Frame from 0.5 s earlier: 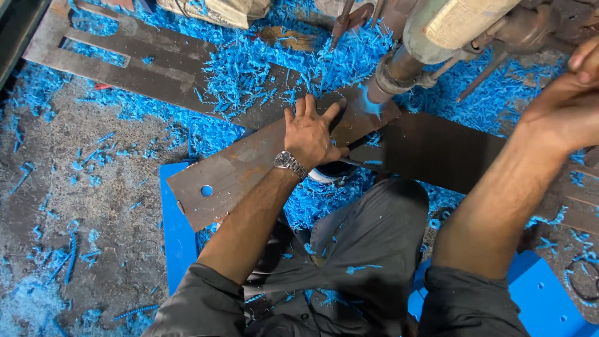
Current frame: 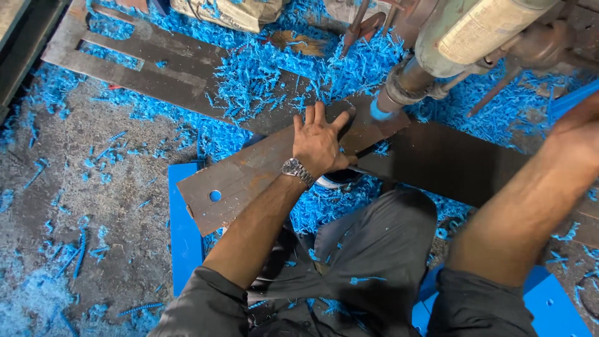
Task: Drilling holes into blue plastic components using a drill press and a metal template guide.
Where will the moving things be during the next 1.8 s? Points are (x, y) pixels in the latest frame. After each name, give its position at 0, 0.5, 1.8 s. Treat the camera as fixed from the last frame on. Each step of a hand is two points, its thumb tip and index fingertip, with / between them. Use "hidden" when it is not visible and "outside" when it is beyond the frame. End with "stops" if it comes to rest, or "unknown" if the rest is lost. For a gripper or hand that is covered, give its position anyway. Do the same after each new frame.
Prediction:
brown metal template with blue plastic piece: (288, 163) (291, 164) (312, 254)
spoked drill press feed handle: (540, 51) hidden (540, 73)
left hand: (354, 163)/(350, 109) (356, 166)/(353, 112) (342, 308)/(388, 281)

